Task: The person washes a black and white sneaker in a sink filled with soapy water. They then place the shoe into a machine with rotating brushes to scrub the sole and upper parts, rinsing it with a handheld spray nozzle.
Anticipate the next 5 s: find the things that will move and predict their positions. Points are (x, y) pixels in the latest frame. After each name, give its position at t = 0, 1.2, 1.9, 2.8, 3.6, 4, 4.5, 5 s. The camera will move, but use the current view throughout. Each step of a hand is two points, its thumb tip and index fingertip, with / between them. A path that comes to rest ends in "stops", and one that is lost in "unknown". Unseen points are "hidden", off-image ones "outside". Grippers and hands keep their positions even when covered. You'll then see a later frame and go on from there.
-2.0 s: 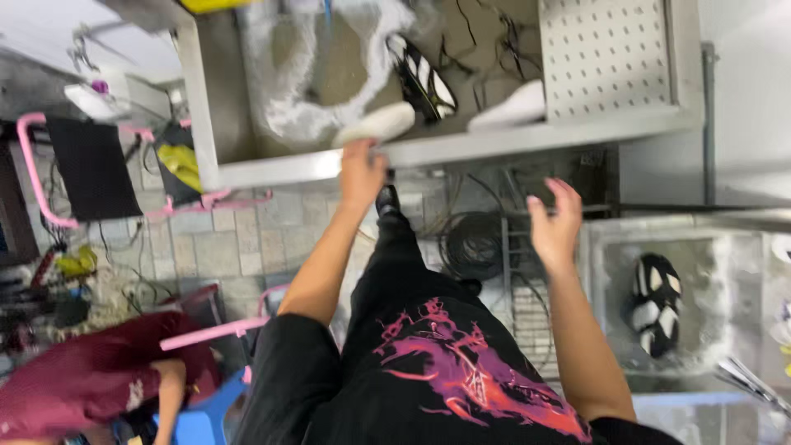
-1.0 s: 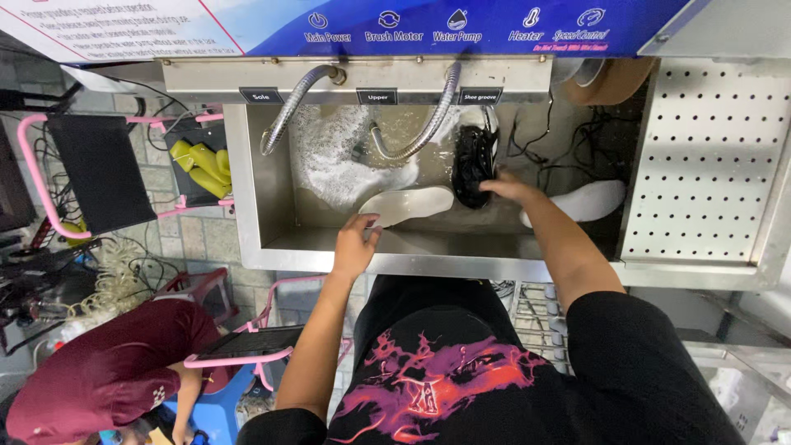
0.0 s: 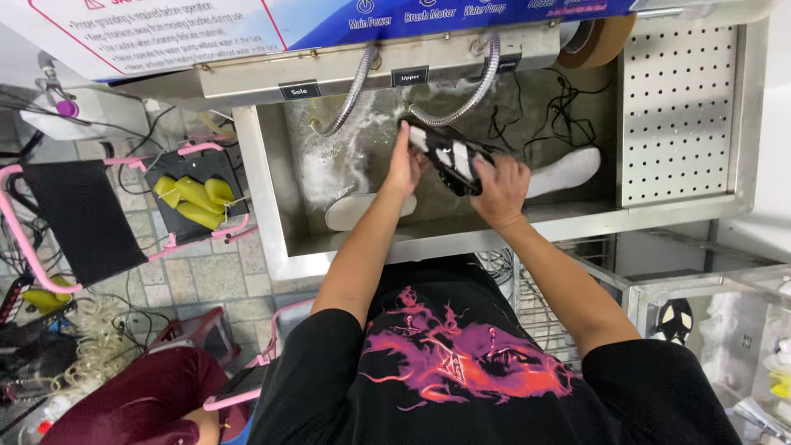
black and white sneaker: (450, 155) (347, 165) (344, 160) (328, 192) (314, 148) (329, 138) (313, 146) (328, 141)
left hand: (404, 111)/(428, 118) (292, 103)/(321, 94) (288, 84)/(323, 80) (298, 108)/(324, 108) unknown
right hand: (468, 175)/(472, 153) (374, 224)/(399, 173) (347, 215)/(380, 167) (319, 241)/(362, 198) (298, 160)/(336, 136) (303, 150)/(336, 134) (302, 168)/(341, 133) (308, 146)/(338, 134)

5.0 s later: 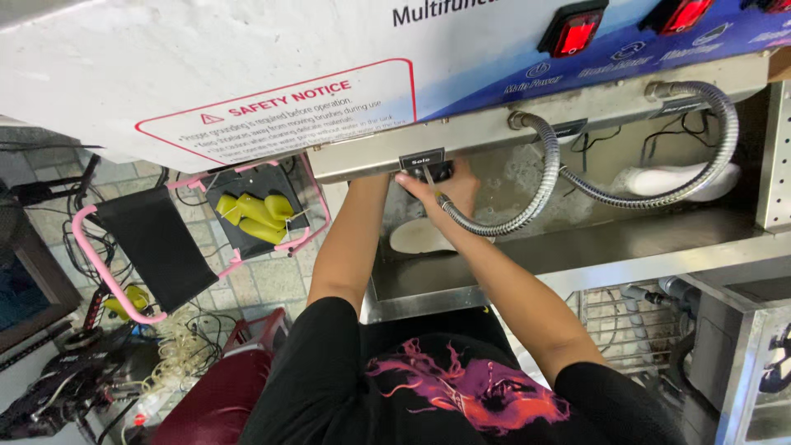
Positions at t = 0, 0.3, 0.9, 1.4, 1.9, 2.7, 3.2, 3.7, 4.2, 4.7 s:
black and white sneaker: (433, 172) (428, 177) (420, 189) (436, 214) (466, 186) (475, 192) (446, 224) (438, 222) (438, 217) (430, 224)
right hand: (402, 175)/(432, 154) (398, 153)/(426, 138) (399, 217)/(449, 167) (442, 268)/(482, 225) (457, 228)/(506, 177) (460, 228)/(517, 179) (444, 287)/(497, 237) (446, 288)/(489, 237) (441, 284)/(483, 230) (437, 301)/(471, 236)

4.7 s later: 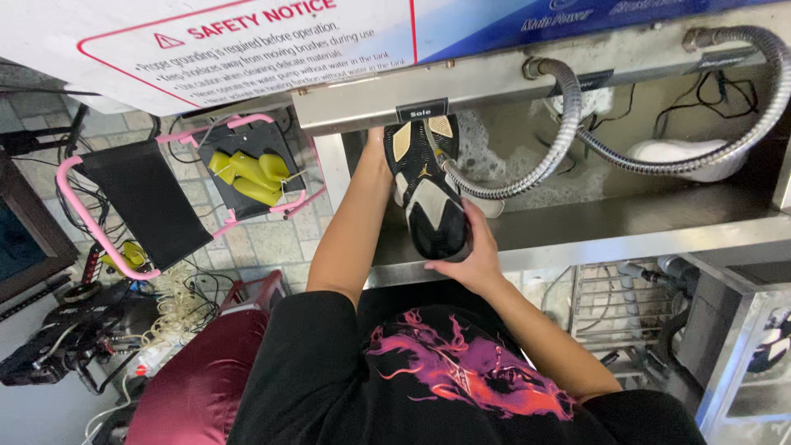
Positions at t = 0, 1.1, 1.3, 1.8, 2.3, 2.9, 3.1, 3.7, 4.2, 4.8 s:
black and white sneaker: (426, 185) (480, 140) (486, 131) (485, 144) (460, 173) (439, 178) (432, 188) (416, 197) (412, 169) (413, 155)
left hand: (376, 83)/(407, 77) (366, 100)/(389, 85) (367, 89)/(391, 74) (371, 97)/(396, 80) (384, 137)/(406, 119) (370, 88)/(398, 83) (381, 79)/(409, 78) (378, 67)/(407, 70) (360, 70)/(391, 70) (361, 74)/(393, 75)
right hand: (430, 266)/(469, 199) (531, 140)/(533, 117) (528, 130)/(536, 116) (526, 162)/(538, 122) (493, 230)/(527, 172) (441, 252)/(486, 195) (425, 254)/(481, 199) (405, 244)/(461, 194) (399, 201)/(458, 143) (388, 166)/(445, 122)

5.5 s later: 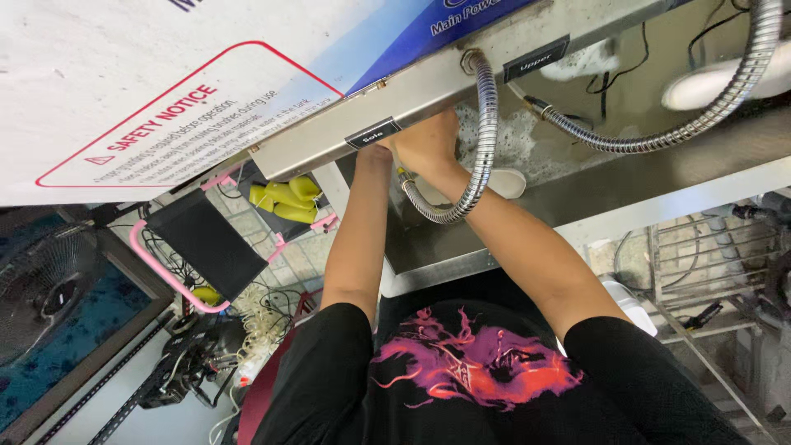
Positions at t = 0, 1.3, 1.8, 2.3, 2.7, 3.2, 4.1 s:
black and white sneaker: hidden (405, 152) (411, 150) (399, 159) (385, 162) (401, 155) (415, 167)
left hand: (358, 76)/(394, 66) (366, 127)/(399, 118) (355, 112)/(363, 102) (339, 125)/(351, 110) (336, 132)/(351, 113) (337, 128)/(351, 111) (370, 117)/(366, 104)
right hand: (373, 123)/(392, 96) (426, 182)/(429, 116) (425, 125)/(427, 121) (415, 136)/(419, 136) (410, 148)/(415, 135) (432, 151)/(424, 105) (426, 116)/(424, 97)

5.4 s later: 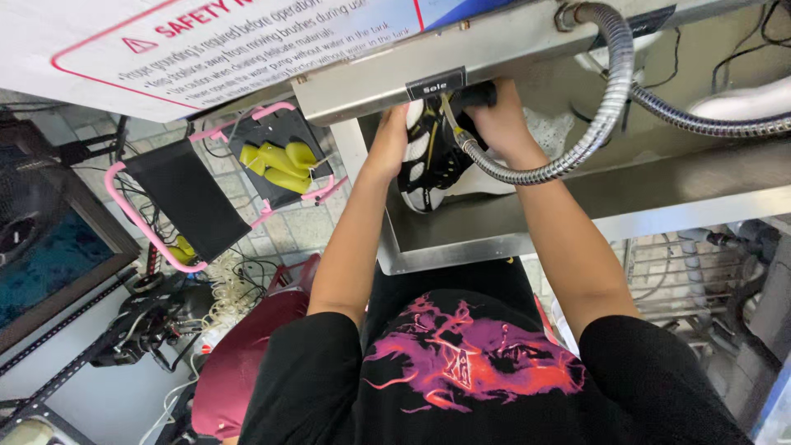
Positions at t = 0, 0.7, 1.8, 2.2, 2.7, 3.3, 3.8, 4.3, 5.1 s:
black and white sneaker: (435, 148) (425, 155) (440, 130) (437, 112) (427, 121) (511, 123) (503, 122) (486, 107) (456, 126)
left hand: (402, 95)/(408, 86) (398, 80)/(417, 73) (426, 149)/(420, 93) (390, 91)/(397, 70) (385, 68)/(403, 56) (402, 78)/(424, 71) (402, 81)/(421, 80) (393, 63)/(411, 56) (381, 103)/(401, 89)
right hand: (466, 98)/(477, 68) (465, 105)/(463, 101) (484, 122)/(466, 113) (444, 111)/(439, 91) (445, 102)/(443, 85) (410, 131)/(408, 106) (406, 150)/(406, 119) (419, 124)/(415, 92) (439, 149)/(436, 136)

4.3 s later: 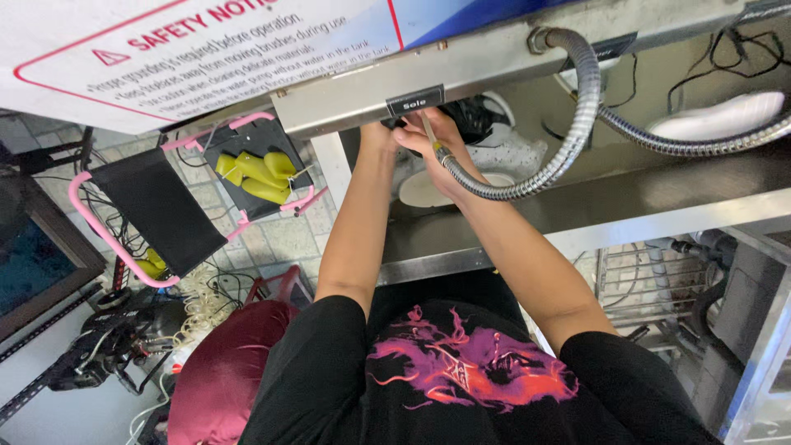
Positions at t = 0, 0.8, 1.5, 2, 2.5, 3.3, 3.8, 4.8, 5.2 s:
black and white sneaker: (463, 120) (434, 138) (457, 132) (448, 133) (428, 134) (415, 125) (428, 126) (441, 153) (450, 153)
left hand: (373, 76)/(390, 70) (361, 114)/(380, 101) (363, 100)/(386, 92) (346, 110)/(373, 94) (350, 121)/(371, 106) (365, 114)/(370, 98) (379, 110)/(388, 97) (417, 136)/(427, 126) (422, 145)/(435, 138)
right hand: (398, 135)/(394, 105) (418, 160)/(415, 147) (396, 143)/(399, 124) (390, 150)/(392, 132) (395, 157)/(395, 145) (416, 131)/(414, 121) (434, 131)/(434, 121) (440, 211)/(445, 194) (451, 205)/(458, 195)

